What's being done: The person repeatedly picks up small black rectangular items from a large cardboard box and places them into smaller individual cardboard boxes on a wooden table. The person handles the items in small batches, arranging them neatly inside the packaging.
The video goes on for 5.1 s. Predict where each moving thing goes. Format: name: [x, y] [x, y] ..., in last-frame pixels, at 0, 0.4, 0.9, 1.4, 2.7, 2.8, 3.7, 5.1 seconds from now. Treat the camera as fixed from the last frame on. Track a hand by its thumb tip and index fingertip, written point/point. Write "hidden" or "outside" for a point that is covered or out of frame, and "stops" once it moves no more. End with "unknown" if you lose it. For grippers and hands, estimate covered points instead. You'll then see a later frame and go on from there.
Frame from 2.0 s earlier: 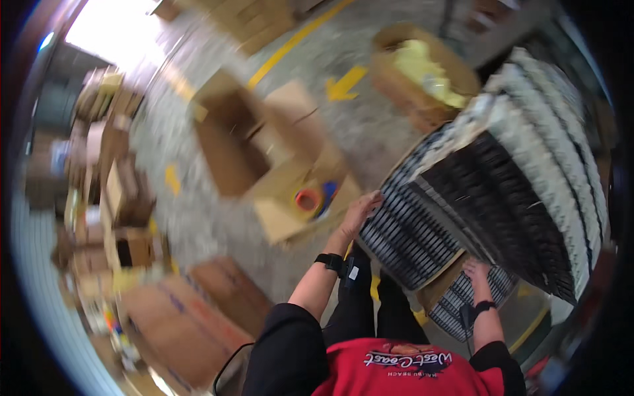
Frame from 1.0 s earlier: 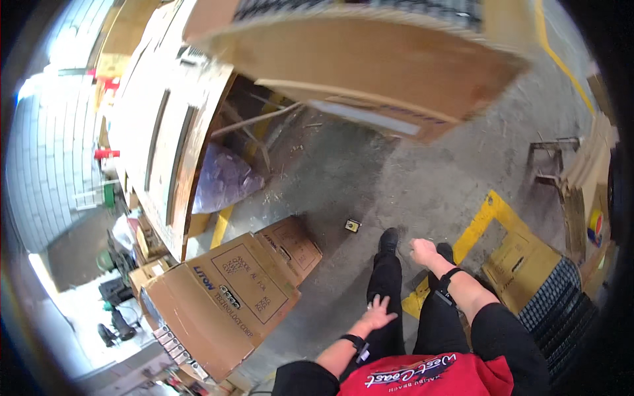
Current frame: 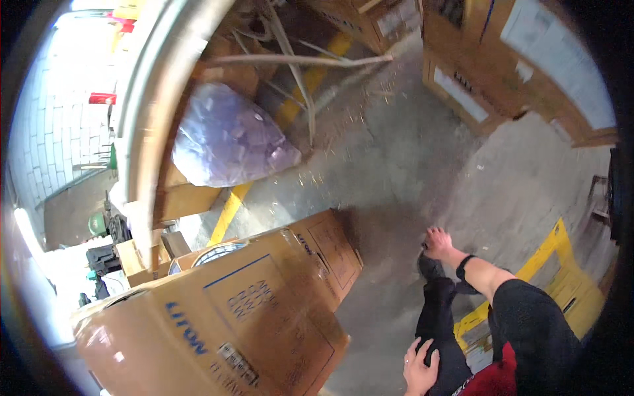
small yellow and black packet: [426, 245] [444, 298] hidden [113, 384] hidden hidden hidden hidden
large cardboard box of black packets: [213, 322] [213, 322] [213, 322] [213, 322] [216, 345] [217, 347] [153, 357] [153, 357]
flat cardboard packaging blank: hidden outside outside outside outside outside outside [230, 36]
left hand: [437, 351]/[431, 339] [466, 336]/[459, 321] outside outside outside/[190, 394] outside [42, 188]/[51, 169] [156, 33]/[163, 29]
right hand: [428, 249]/[429, 233] [450, 299]/[447, 273] unknown

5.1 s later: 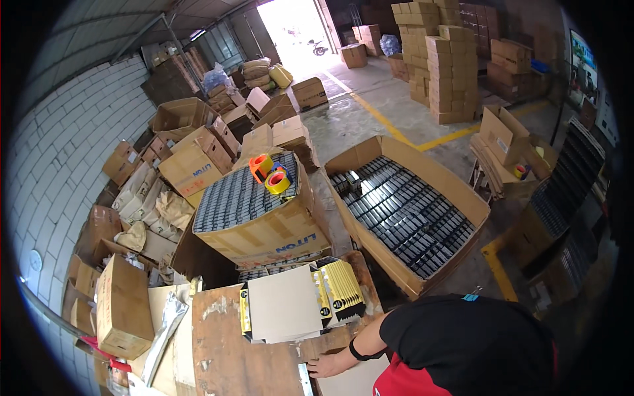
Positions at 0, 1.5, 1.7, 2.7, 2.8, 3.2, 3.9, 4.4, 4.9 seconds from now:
flat cardboard packaging blank: [352, 376] outside outside outside stops
left hand: [322, 395]/[306, 394] outside outside unknown
right hand: [322, 375]/[316, 371] [371, 354]/[364, 359] [367, 347]/[360, 351] unknown

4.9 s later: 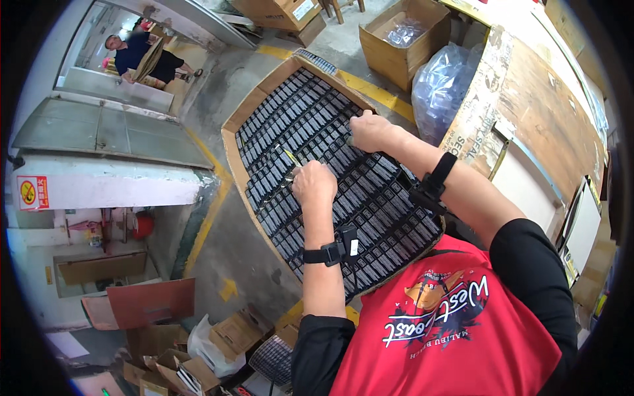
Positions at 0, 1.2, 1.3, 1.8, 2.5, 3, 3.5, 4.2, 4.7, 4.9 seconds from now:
row of small black packets: [335, 155] [518, 182] [519, 183] [521, 179] [508, 166] [535, 171] [525, 165] stops
left hand: [325, 165]/[314, 173] [501, 177]/[499, 161] [501, 176]/[498, 161] [497, 174]/[497, 159] [503, 158]/[498, 151] [544, 166]/[532, 160] [360, 102]/[352, 95] [453, 109]/[449, 90] [563, 323]/[564, 320] [543, 335]/[543, 331]
right hand: [358, 136]/[363, 134] [531, 200]/[545, 191] [529, 200]/[545, 191] [534, 201]/[539, 194] [526, 181]/[526, 182] [555, 196]/[561, 188] [525, 208]/[531, 188] [526, 265]/[530, 260] [516, 367]/[506, 369] [517, 357]/[506, 360]

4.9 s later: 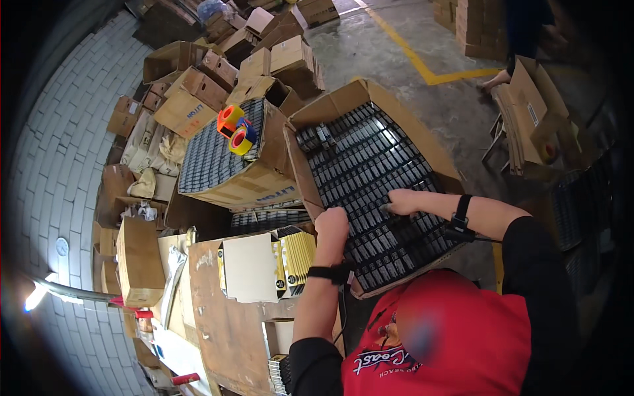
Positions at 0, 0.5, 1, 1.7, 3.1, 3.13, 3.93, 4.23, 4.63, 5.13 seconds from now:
row of small black packets: [367, 215] [368, 219] [280, 242] [284, 340] [274, 340] stops
small bunch of black packets: [315, 139] [315, 139] hidden hidden [314, 135] [314, 137] [395, 197] [409, 226] hidden hidden
row of small black packets: hidden hidden hidden hidden hidden hidden hidden [383, 240] [393, 235] [396, 235]
left hand: [339, 220]/[338, 223] [346, 222]/[336, 218] [280, 279]/[251, 265] [282, 357]/[279, 357] [317, 348]/[313, 344] [318, 347]/[314, 343] [349, 262]/[348, 250] [362, 247]/[357, 246] [376, 244]/[362, 243] [373, 249]/[353, 238]
right hand: [384, 210]/[399, 208] [385, 217]/[393, 209] [305, 247]/[302, 212] [280, 322]/[282, 316] [312, 149]/[302, 133] [311, 148]/[301, 133] [400, 208]/[381, 179] [417, 241]/[387, 218] [421, 239]/[416, 195] [424, 243]/[418, 200]

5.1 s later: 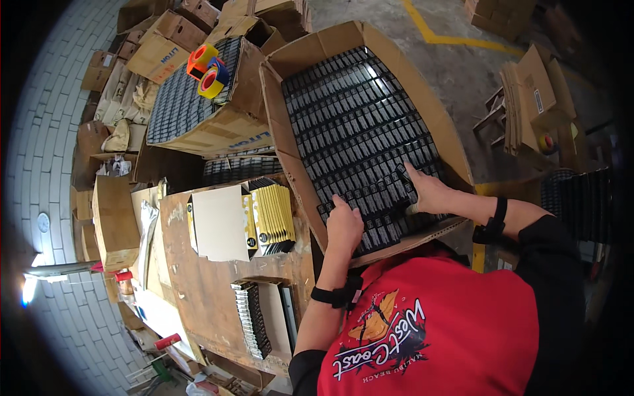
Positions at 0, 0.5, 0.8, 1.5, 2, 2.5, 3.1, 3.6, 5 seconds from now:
row of small black packets: [381, 197] [381, 197] [384, 195] [270, 322] [276, 333] [266, 344] stops
small yellow and black packet: hidden hidden hidden hidden hidden [267, 315] [405, 201] hidden hidden
left hand: [354, 210]/[332, 196] [356, 207]/[334, 197] [359, 205]/[344, 201] [275, 342]/[266, 337] [279, 347]/[280, 345] [274, 365]/[274, 364] outside outside outside
right hand: [411, 210]/[409, 161] [415, 195]/[425, 180] [413, 196]/[417, 174] [288, 315]/[281, 305] [271, 320]/[276, 307] [274, 315]/[270, 310] [412, 209]/[419, 199] [265, 247]/[251, 243] outside

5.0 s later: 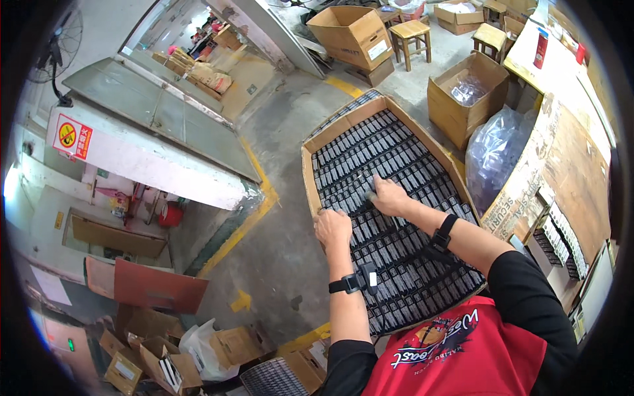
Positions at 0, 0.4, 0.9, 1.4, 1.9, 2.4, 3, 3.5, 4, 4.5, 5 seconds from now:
row of small black packets: [352, 195] [364, 171] [578, 281] [564, 273] [570, 273] stops
row of small black packets: hidden hidden hidden hidden hidden [368, 227] [365, 202] [558, 246] [532, 258] [534, 261] [536, 255]
left hand: [337, 211]/[328, 217] [346, 194]/[327, 183] [554, 276]/[564, 260] [555, 255]/[558, 248] [509, 262]/[509, 250] [346, 244]/[330, 249] [346, 220]/[325, 217] [539, 251]/[543, 223] [522, 245]/[519, 235] [524, 247]/[523, 239] [528, 225]/[523, 213]
right hand: [369, 194]/[377, 187] [397, 176]/[412, 141] [578, 294]/[585, 288] [567, 285]/[565, 289] [584, 273]/[585, 269] [414, 214]/[412, 205] [401, 208]/[408, 176] [556, 272]/[571, 257] [542, 269]/[540, 275] [542, 267]/[541, 270] [541, 264]/[540, 271]

